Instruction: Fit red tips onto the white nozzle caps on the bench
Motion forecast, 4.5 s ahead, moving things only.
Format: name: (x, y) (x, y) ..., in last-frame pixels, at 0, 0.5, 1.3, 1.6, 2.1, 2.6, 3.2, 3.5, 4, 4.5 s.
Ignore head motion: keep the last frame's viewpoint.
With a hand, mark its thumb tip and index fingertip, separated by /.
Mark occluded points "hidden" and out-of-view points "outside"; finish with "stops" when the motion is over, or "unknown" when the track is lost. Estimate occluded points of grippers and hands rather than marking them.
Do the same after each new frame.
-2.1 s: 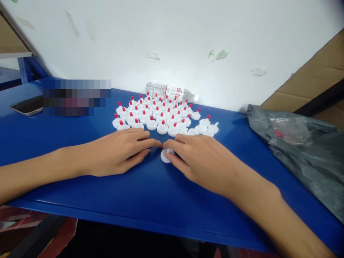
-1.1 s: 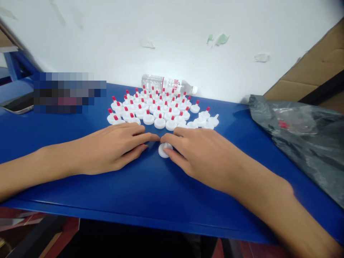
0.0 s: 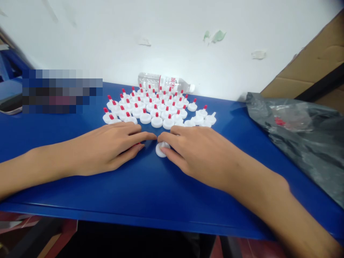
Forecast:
right hand: (165, 147)/(164, 146) (166, 147)/(165, 147) (165, 147)/(166, 147) (165, 148)/(165, 147) (176, 146)/(167, 149) (168, 129)/(168, 130) (183, 131)/(183, 137) (185, 131)/(184, 138) (182, 129)/(179, 132) (177, 126)/(183, 123)

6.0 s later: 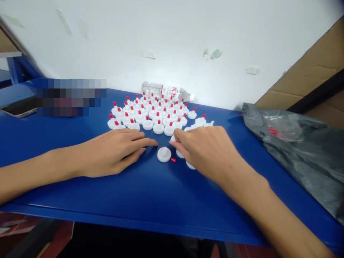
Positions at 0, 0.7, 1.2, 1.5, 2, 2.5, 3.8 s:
left hand: (143, 151)/(157, 147) (143, 150)/(158, 147) (143, 151)/(158, 148) (143, 150)/(158, 147) (143, 150)/(158, 147) (143, 150)/(158, 148) (141, 146)/(152, 142)
right hand: (178, 141)/(185, 145) (178, 142)/(185, 145) (175, 143)/(184, 148) (175, 143)/(183, 147) (174, 141)/(182, 147) (167, 135)/(167, 117) (165, 139)/(151, 132)

